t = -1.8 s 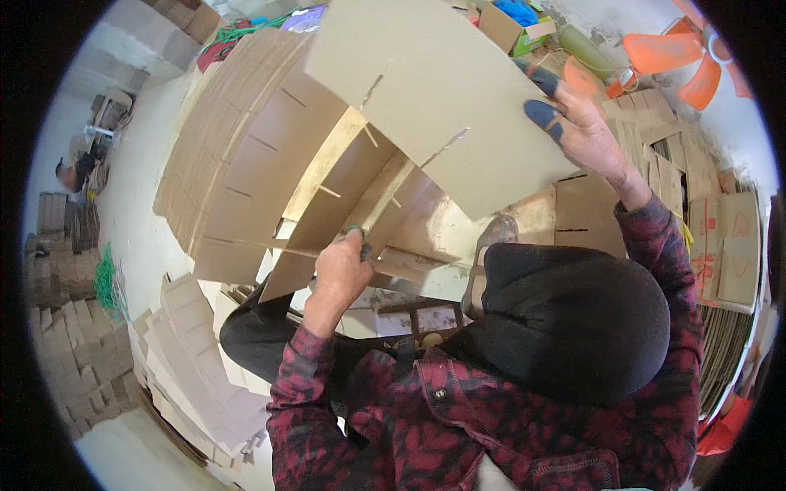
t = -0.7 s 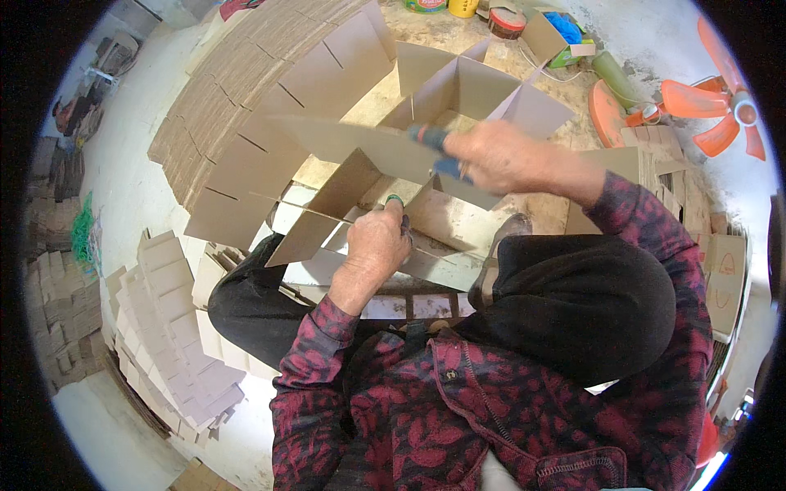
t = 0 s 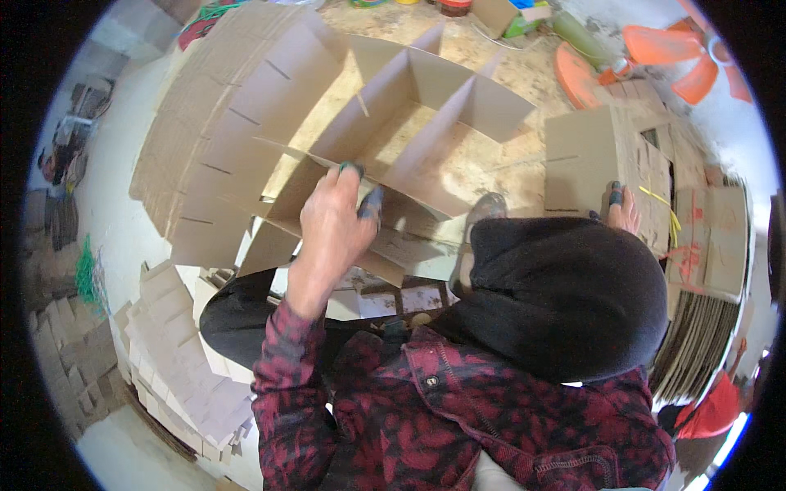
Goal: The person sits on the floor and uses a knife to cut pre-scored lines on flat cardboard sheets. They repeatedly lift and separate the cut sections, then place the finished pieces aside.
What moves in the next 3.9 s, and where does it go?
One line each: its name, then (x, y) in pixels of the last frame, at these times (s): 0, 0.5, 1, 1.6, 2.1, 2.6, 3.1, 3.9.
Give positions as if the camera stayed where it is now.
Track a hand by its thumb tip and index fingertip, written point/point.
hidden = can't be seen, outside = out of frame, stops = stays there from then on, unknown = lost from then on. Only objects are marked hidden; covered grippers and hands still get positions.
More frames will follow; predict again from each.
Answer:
cardboard divider grid: (381, 153) (371, 156) (360, 174) (343, 179) (330, 175) (337, 164) (409, 173) (146, 350)
short slotted cardboard sheet: (356, 182) (339, 179) (310, 206) (317, 194) (318, 193) (319, 187) hidden hidden
short slotted cardboard sheet: (581, 162) (577, 154) (607, 119) (421, 70) (380, 97) (375, 135) hidden hidden
left hand: (368, 197)/(352, 189) (387, 173)/(383, 169) (355, 211)/(352, 205) (368, 204)/(365, 194) (373, 197)/(371, 190) (361, 239)/(358, 221) (321, 233)/(327, 204) (175, 410)/(166, 412)
right hand: (603, 220)/(617, 193) (619, 215)/(626, 201) (657, 164)/(662, 153) (506, 61)/(488, 23) (458, 87)/(426, 70) (419, 104)/(415, 99) (432, 198)/(428, 192) (633, 221)/(637, 214)

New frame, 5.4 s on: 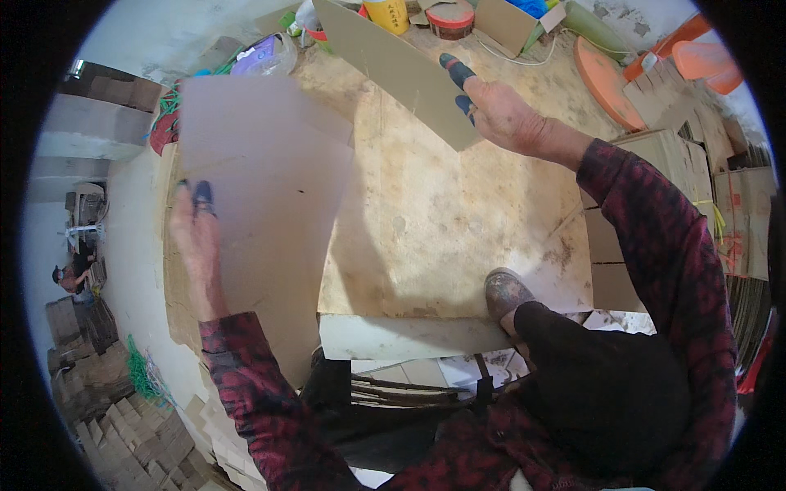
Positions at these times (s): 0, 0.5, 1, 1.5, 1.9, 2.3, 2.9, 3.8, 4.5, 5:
short slotted cardboard sheet: (399, 71) (360, 103) (480, 156) (414, 172) (410, 182) (420, 204) (475, 191) (526, 134) (539, 171) (539, 171)
long slotted cardboard strip: (264, 209) (363, 201) (407, 188) (404, 237) (391, 266) (401, 280) (447, 281) (453, 230) (480, 248) (447, 300)
long slotted cardboard strip: hidden hidden hidden (277, 225) (269, 236) (355, 242) (398, 230) (384, 215) (382, 244) (382, 244)
short slotted cardboard sheet: hidden hidden hidden hidden hidden hidden hidden (619, 248) (646, 199) (521, 284)
left hand: (214, 185)/(215, 178) (359, 199)/(352, 191) (416, 173)/(410, 161) (409, 181)/(381, 152) (229, 219)/(217, 220) (347, 224)/(340, 216) (407, 168)/(403, 160) (403, 374)/(403, 338) (427, 348)/(431, 311) (421, 339)/(418, 335)
right hand: (472, 107)/(470, 95) (478, 128)/(440, 92) (514, 187)/(496, 162) (508, 168)/(501, 157) (464, 132)/(457, 121) (494, 144)/(485, 133) (519, 171)/(508, 156) (493, 58)/(480, 50) (690, 230)/(696, 213) (613, 228)/(610, 171)

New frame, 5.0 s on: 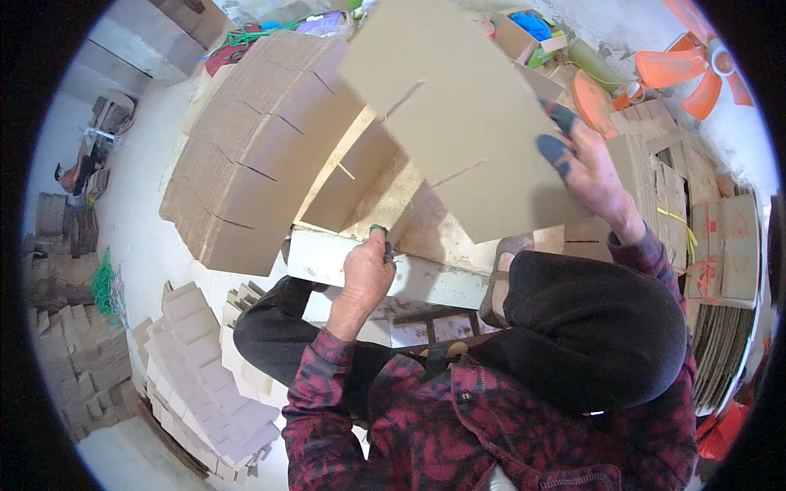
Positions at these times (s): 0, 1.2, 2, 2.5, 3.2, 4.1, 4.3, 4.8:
short slotted cardboard sheet: (476, 69) (476, 69) (476, 69) (476, 69) (506, 85) hidden hidden (470, 103)
long slotted cardboard strip: (411, 203) (451, 156) (451, 156) (451, 156) (459, 160) (417, 227) (414, 220) (416, 231)
long slotted cardboard strip: (356, 172) (343, 188) (392, 132) (385, 139) (396, 135) (343, 211) (343, 211) (344, 203)
short slotted cardboard sheet: (454, 117) (383, 146) (370, 182) (365, 183) (384, 190) (346, 245) (340, 240) (340, 240)
short slotted cardboard sheet: hidden (598, 179) (598, 179) (598, 179) (604, 193) (462, 174) (411, 162) (368, 196)
left hand: (381, 253)/(379, 245) (336, 210)/(311, 183) (335, 211)/(332, 207) (317, 215)/(315, 210) (417, 184)/(408, 176) (393, 242)/(389, 240) stops
right hand: (547, 141)/(544, 103) (478, 178)/(453, 131) (444, 201)/(436, 190) (441, 209)/(428, 198) (635, 246)/(648, 226) (494, 109)/(470, 75) (467, 100)/(436, 74) (439, 159)/(431, 151)

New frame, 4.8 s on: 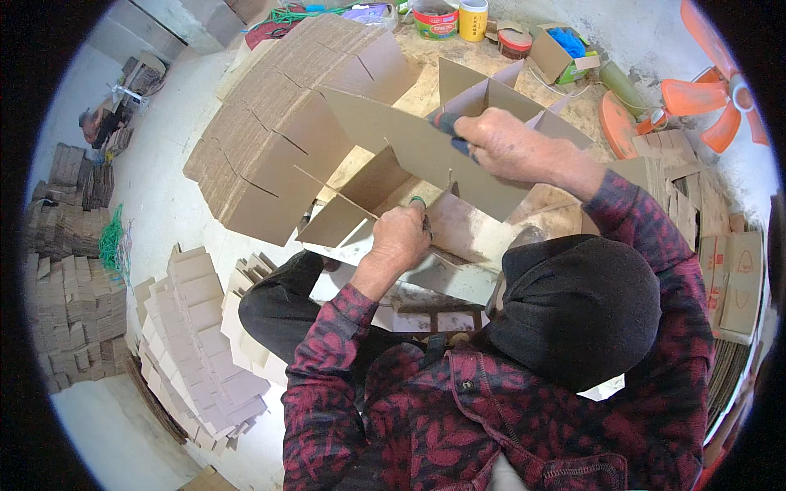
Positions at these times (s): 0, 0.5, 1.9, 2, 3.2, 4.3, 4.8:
short slotted cardboard sheet: (510, 101) (530, 114) hidden hidden (504, 136) (541, 140) hidden
long slotted cardboard strip: (442, 215) (483, 176) (467, 190) (466, 190) (463, 203) (471, 218) (500, 138)
long slotted cardboard strip: (375, 182) (415, 149) (401, 165) (401, 165) (400, 178) (439, 160) hidden
short slotted cardboard sheet: (366, 215) (364, 210) (355, 244) (355, 243) (350, 248) hidden hidden
short slotted cardboard sheet: (424, 150) (440, 179) (403, 193) (403, 192) (398, 198) hidden hidden
short slotted cardboard sheet: hidden (624, 200) (494, 99) (493, 99) (449, 149) hidden hidden
short slotted cardboard sheet: hidden hidden hidden hidden (627, 189) (627, 189) (619, 207)
left hand: (420, 222)/(415, 219) (413, 219)/(407, 215) (443, 206)/(440, 202) (443, 206)/(440, 203) (440, 216)/(437, 212) (361, 272)/(374, 222) (316, 174)/(317, 176)
right hand: (473, 149)/(467, 141) (520, 198)/(523, 178) (568, 113)/(549, 74) (564, 109)/(543, 70) (522, 187)/(491, 166) (450, 193)/(441, 180) (635, 263)/(648, 244)

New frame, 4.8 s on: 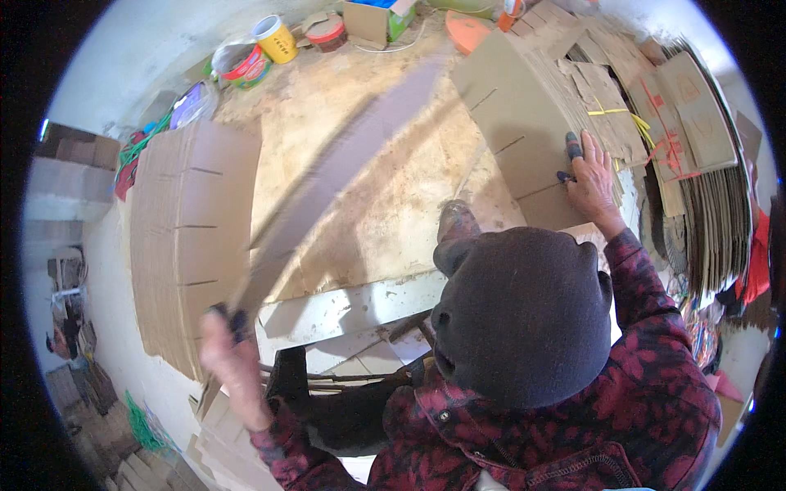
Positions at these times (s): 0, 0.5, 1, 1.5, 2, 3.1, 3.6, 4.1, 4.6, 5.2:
long slotted cardboard strip: (338, 172) (247, 466) hidden hidden hidden hidden hidden hidden hidden hidden
short slotted cardboard sheet: (522, 129) (515, 63) (311, 93) (239, 92) (228, 107) (251, 119) (271, 145) (294, 144) (290, 119) (295, 132)
long slotted cardboard strip: hidden (220, 273) (220, 242) (220, 211) (256, 209) (278, 221) (270, 221) (270, 221) (288, 240) (300, 228)
long slotted cardboard strip: hidden hidden hidden hidden hidden (196, 213) (196, 213) (209, 233) (265, 222) (275, 194)
left hand: (223, 313)/(226, 311) outside (204, 349)/(189, 345) (197, 207)/(184, 202) (243, 206)/(237, 201) (285, 164)/(285, 161) (232, 179)/(209, 159) (213, 235)/(211, 226) (264, 220)/(259, 215) (275, 174)/(275, 169)
right hand: (574, 169)/(576, 143) (590, 120)/(590, 105) (427, 94)/(414, 82) (313, 103)/(305, 97) (309, 105)/(290, 98) (333, 135)/(323, 129) (320, 122)/(323, 110) (305, 131)/(299, 121) (338, 115)/(336, 114) (333, 135)/(326, 133)

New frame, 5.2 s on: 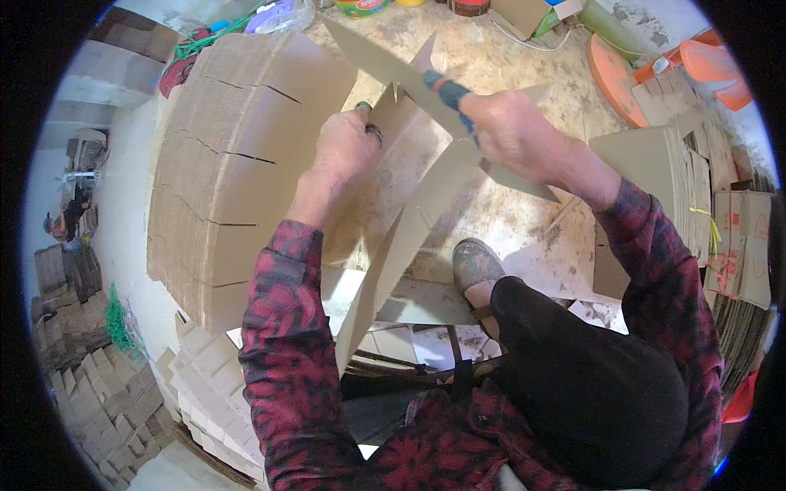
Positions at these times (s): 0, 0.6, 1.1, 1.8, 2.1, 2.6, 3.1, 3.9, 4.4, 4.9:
short slotted cardboard sheet: (424, 98) (458, 98) (493, 48) (496, 34) (494, 28) (490, 15) (488, 37) stops
long slotted cardboard strip: (411, 227) (421, 193) (435, 167) (452, 167) (406, 219) (413, 230) (405, 246) (404, 260) (404, 260) (431, 195)
long slotted cardboard strip: (368, 160) (339, 188) (367, 122) (368, 151) (324, 223) (324, 223) (324, 223) (337, 196) (369, 134) (369, 140)
short slotted cardboard sheet: hidden (630, 233) (630, 233) (682, 193) (448, 122) (406, 124) (395, 137) (393, 162) (388, 180) (381, 180)
left hand: (367, 132)/(366, 125) (387, 263)/(378, 223) (374, 313)/(373, 288) (381, 253)/(381, 232) (385, 234)/(379, 224) (381, 232)/(376, 221) (377, 223)/(359, 197) (316, 208)/(313, 204) (312, 207)/(311, 205) (382, 263)/(377, 250)
right hand: (478, 126)/(468, 119) (462, 78)/(444, 74) (637, 207)/(645, 182) (696, 230)/(702, 202) (582, 131)/(562, 82) (484, 101)/(457, 69) (504, 140)/(484, 106) (495, 159)/(448, 123) (458, 191)/(418, 165) (435, 181)/(423, 168)

